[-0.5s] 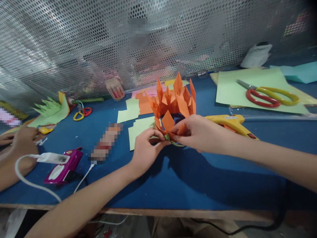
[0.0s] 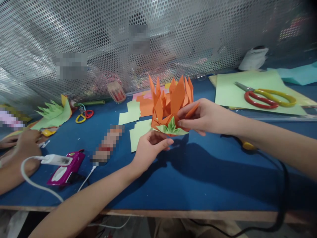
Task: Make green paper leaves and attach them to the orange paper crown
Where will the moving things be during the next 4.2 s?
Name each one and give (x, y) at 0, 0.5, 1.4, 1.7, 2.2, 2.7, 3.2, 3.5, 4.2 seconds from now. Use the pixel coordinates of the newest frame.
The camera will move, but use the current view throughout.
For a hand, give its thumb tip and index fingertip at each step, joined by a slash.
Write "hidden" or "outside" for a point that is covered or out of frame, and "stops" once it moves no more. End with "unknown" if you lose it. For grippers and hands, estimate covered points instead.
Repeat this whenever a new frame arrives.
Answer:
orange paper crown: (171, 108) (171, 110) (170, 110) (170, 110) (168, 110) (166, 108) (164, 110) stops
folded green paper leaf: (171, 128) (168, 133) (167, 134) (167, 134) (170, 130) (170, 125) (166, 130) stops
left hand: (175, 140)/(165, 140) (170, 133)/(165, 138) (174, 135)/(163, 137) (174, 135)/(164, 137) (167, 129)/(163, 134) (166, 133)/(163, 133) (169, 132)/(166, 129) (170, 132)/(167, 128) (171, 134)/(167, 134)
right hand: (180, 126)/(181, 130) (175, 131)/(182, 137) (174, 134)/(183, 139) (173, 134)/(173, 137) (175, 129)/(184, 132) (175, 118)/(172, 107) (169, 130)/(167, 126) (168, 130)/(165, 126) (169, 131)/(164, 127)

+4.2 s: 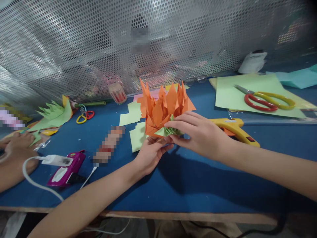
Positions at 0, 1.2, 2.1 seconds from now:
left hand: (172, 136)/(168, 135) (170, 135)/(166, 133) (173, 138)/(168, 128)

